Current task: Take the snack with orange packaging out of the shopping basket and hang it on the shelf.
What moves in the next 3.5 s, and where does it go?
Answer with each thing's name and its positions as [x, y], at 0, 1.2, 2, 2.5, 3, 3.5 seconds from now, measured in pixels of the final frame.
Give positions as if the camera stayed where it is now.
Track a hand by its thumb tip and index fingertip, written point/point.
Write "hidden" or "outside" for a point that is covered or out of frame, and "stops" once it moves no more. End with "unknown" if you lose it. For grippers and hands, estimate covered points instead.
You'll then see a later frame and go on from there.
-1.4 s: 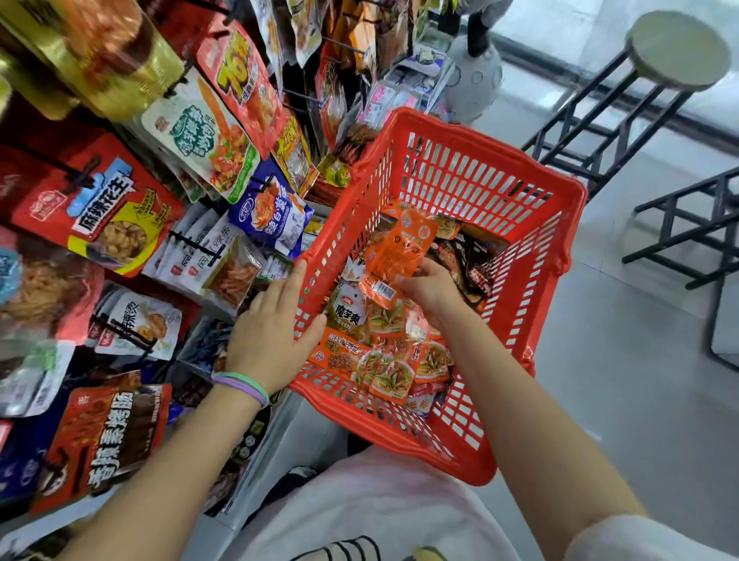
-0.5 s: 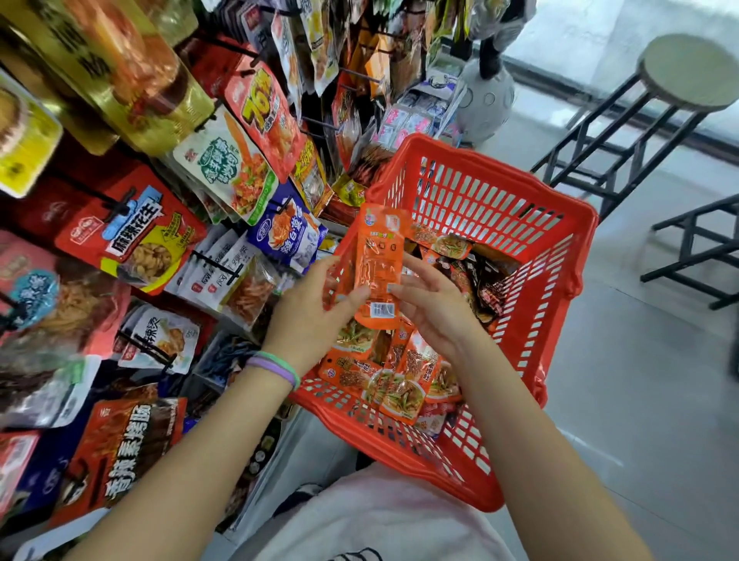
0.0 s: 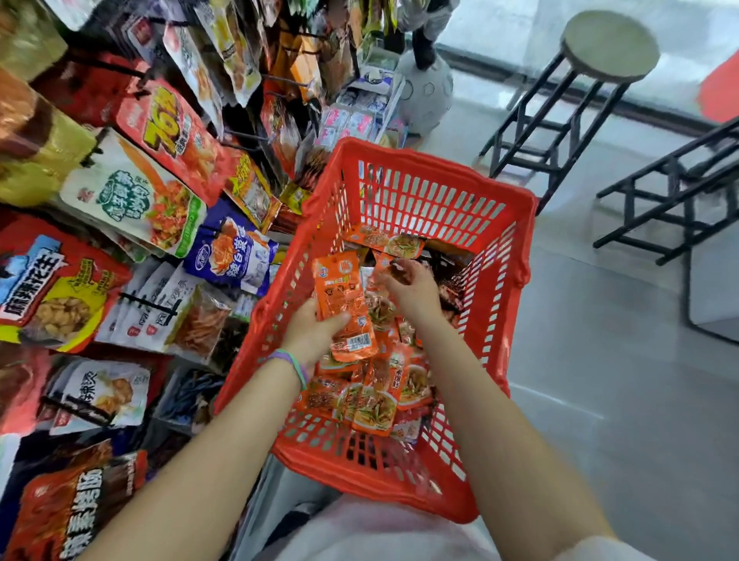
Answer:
orange snack packet: [344, 305] [349, 294] [358, 286] [341, 263] [343, 268] [347, 267]
left hand: [347, 314]/[346, 301] [350, 299]/[350, 296] [375, 294]/[367, 290] [359, 286]/[349, 278] [359, 293]/[348, 284] [368, 291]/[359, 281]
right hand: [380, 272]/[400, 262] [390, 273]/[427, 268] [383, 287]/[401, 276] [372, 278]/[413, 273] [362, 291]/[399, 272] [370, 294]/[392, 282]

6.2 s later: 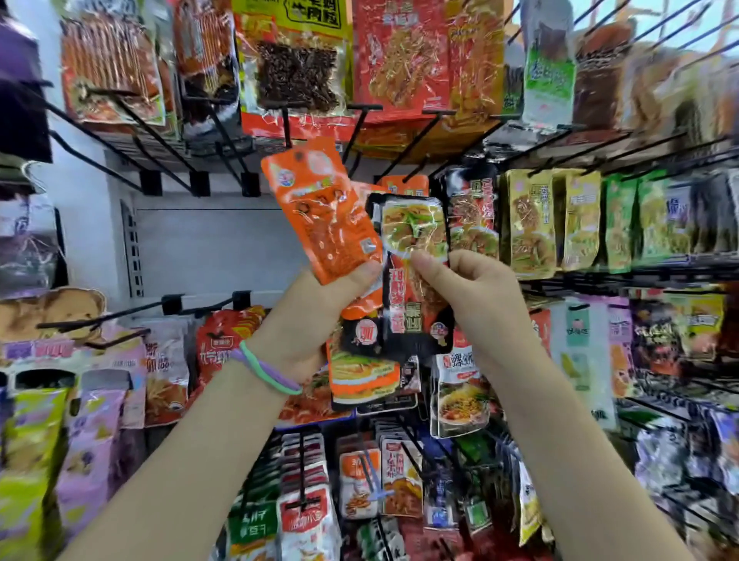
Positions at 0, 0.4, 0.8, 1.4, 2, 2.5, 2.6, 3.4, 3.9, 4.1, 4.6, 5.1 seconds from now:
orange snack packet: [326, 222] [339, 228] [378, 202] [393, 201] [397, 202] [418, 195] [421, 193] [369, 194] [405, 226] [429, 224] [438, 207] [423, 223]
black snack packet: [416, 275] [426, 260] [436, 273] [505, 224] [499, 217] [486, 204] stops
black snack packet: [367, 318] [385, 297] [393, 306] [427, 240] [426, 238] [410, 280] [401, 270] [367, 238] [364, 240] [349, 208] [365, 206] [372, 211]
orange snack packet: hidden hidden hidden hidden hidden hidden hidden hidden [350, 270] [328, 259] [343, 251] [343, 261]
left hand: [392, 264]/[388, 252] [396, 286]/[389, 261] [409, 248]/[408, 236] [411, 224]/[403, 207] [415, 227]/[401, 208] [402, 226]/[397, 215] [394, 239]/[398, 227] [364, 215]/[374, 221] [375, 228]/[380, 222] [354, 213]/[362, 213] [370, 207]/[377, 210] [371, 213]/[376, 209]
right hand: [415, 250]/[446, 293] [426, 249]/[468, 250] [404, 297]/[439, 243] [512, 176]/[523, 211] [498, 170]/[513, 179] [415, 240]/[416, 234] [419, 239]/[418, 229] [410, 250]/[396, 199] [400, 214]/[428, 191] [426, 208]/[438, 170] [431, 182]/[437, 151] [431, 181]/[429, 212]

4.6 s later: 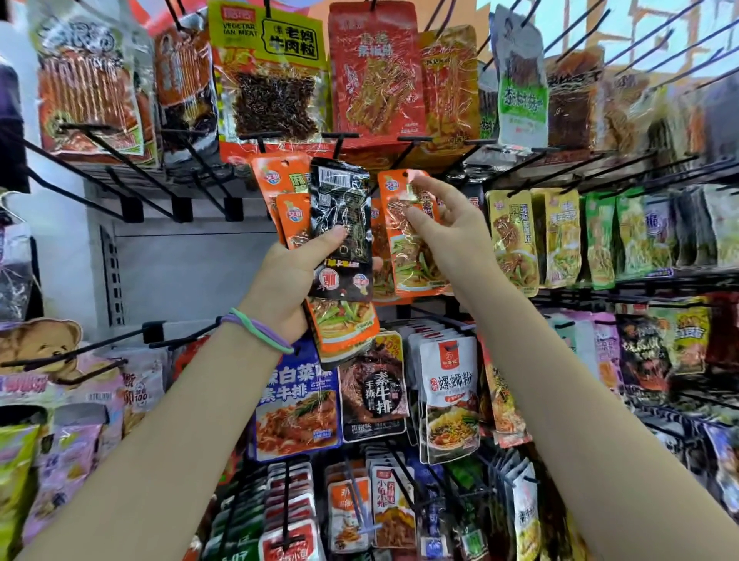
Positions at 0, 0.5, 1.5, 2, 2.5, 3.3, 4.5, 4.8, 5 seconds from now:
orange snack packet: [413, 232] [396, 250] [372, 230] [372, 230] hidden hidden hidden hidden hidden
black snack packet: [342, 231] [350, 236] [351, 292] [404, 265] [418, 275] [471, 230] [465, 209] stops
black snack packet: hidden hidden hidden hidden hidden hidden [378, 265] [349, 260] [346, 256]
orange snack packet: [321, 278] [320, 288] [321, 288] [318, 289] [366, 230] [416, 235] [428, 245] [423, 240] [418, 236]
left hand: [347, 233]/[354, 235] [348, 239]/[354, 234] [346, 249]/[359, 262] [334, 239]/[343, 243] [388, 223]/[395, 225] [409, 218]/[413, 230] [398, 257]/[404, 249] [374, 247]/[366, 253] [368, 242]/[362, 245]
right hand: [409, 207]/[413, 175] [407, 206]/[406, 236] [365, 287]/[352, 255] [392, 240]/[392, 257] [420, 256]/[410, 251] [476, 189]/[479, 212] [409, 250]/[417, 236] [409, 236]/[416, 225] [409, 220]/[414, 216]

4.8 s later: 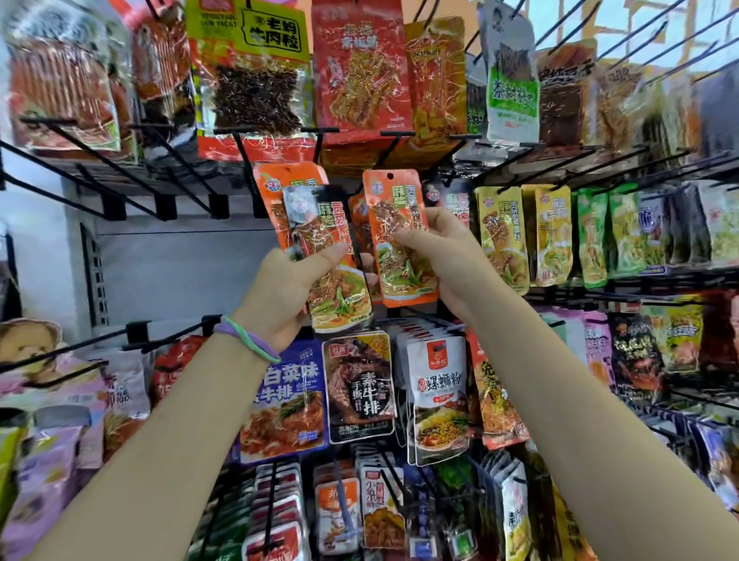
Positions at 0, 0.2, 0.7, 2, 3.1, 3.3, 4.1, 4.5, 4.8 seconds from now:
black snack packet: [328, 259] [324, 255] [323, 249] [454, 231] [447, 204] stops
orange snack packet: [401, 238] [396, 234] [398, 239] [386, 246] [386, 246] [386, 246] hidden hidden hidden
orange snack packet: hidden hidden hidden [346, 218] [413, 248] [400, 235] [397, 250] hidden hidden
orange snack packet: hidden hidden hidden [370, 227] [309, 234] [300, 244] [362, 245] [390, 238] [395, 239]
left hand: [355, 245]/[350, 251] [349, 240]/[345, 243] [343, 233]/[346, 236] [366, 229]/[366, 228] [317, 225]/[322, 239] [308, 232]/[312, 243] [375, 246]/[373, 248] [376, 196]/[378, 207] [375, 198]/[380, 211]
right hand: [394, 233]/[402, 222] [393, 217]/[400, 213] [394, 217]/[397, 181] [463, 194]/[479, 170] [404, 222]/[419, 179] [389, 204]/[392, 168] [378, 200]/[377, 225] [404, 178]/[402, 208] [404, 181]/[409, 212]

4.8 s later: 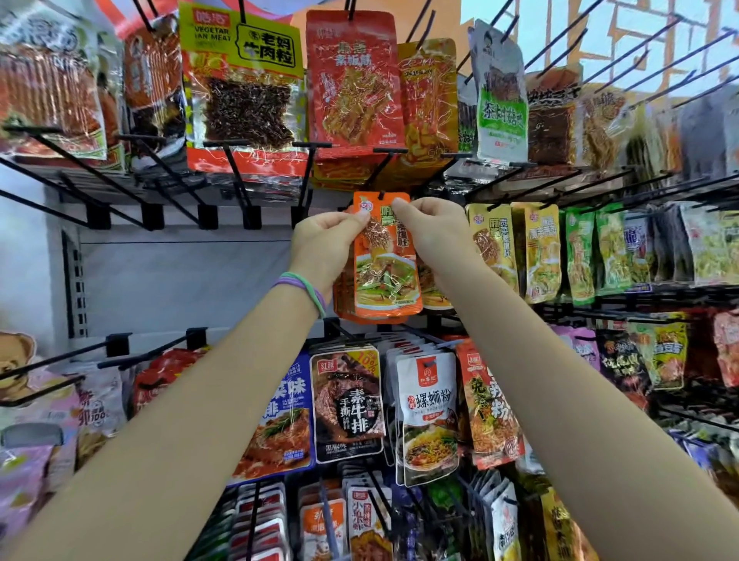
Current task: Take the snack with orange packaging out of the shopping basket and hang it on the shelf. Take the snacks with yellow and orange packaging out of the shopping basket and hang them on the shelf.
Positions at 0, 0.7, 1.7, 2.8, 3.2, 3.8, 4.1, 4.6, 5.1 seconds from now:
orange snack packet: [386, 254] [368, 283] stops
left hand: [366, 214]/[371, 227] [379, 266]/[369, 222] outside outside outside outside outside outside outside
right hand: [396, 198]/[400, 228] [410, 256]/[411, 221] outside outside outside outside outside outside outside

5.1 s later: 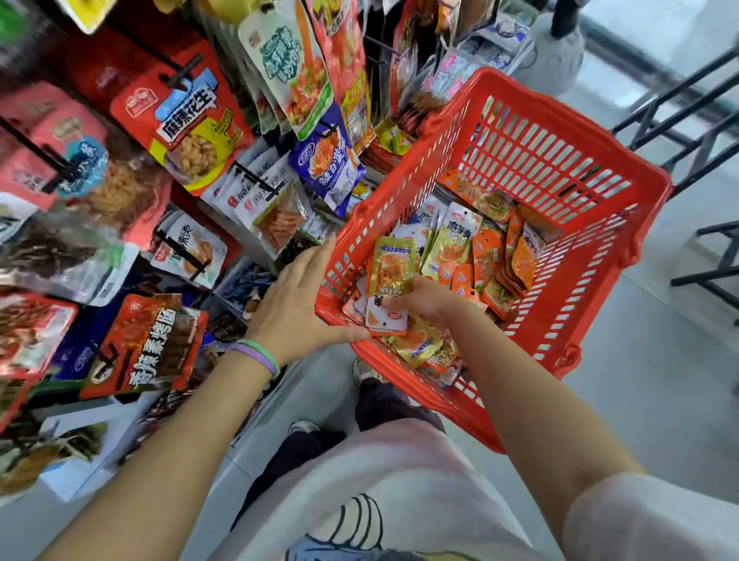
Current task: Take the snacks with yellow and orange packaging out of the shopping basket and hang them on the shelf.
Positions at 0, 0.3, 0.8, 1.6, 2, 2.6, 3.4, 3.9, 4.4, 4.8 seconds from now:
red shopping basket: [491, 249] [492, 250] [490, 264] [520, 269] [520, 269] [520, 269] [520, 269] hidden hidden hidden
yellow and white snack packet: [390, 283] [388, 287] [441, 237] [484, 174] [494, 201] [428, 204] hidden hidden hidden hidden
bunch of orange and yellow snack packets: [398, 324] [402, 329] [409, 282] [402, 213] [410, 236] [380, 200] hidden hidden hidden hidden
left hand: [373, 331]/[330, 233] [370, 329]/[332, 233] [378, 303]/[344, 236] [418, 214]/[407, 202] [432, 254]/[435, 248] [423, 222]/[428, 212] unknown
right hand: [379, 306]/[382, 288] [379, 308]/[385, 295] [418, 245]/[428, 241] [457, 185]/[443, 188] [470, 207]/[470, 209] [399, 227]/[410, 186] unknown

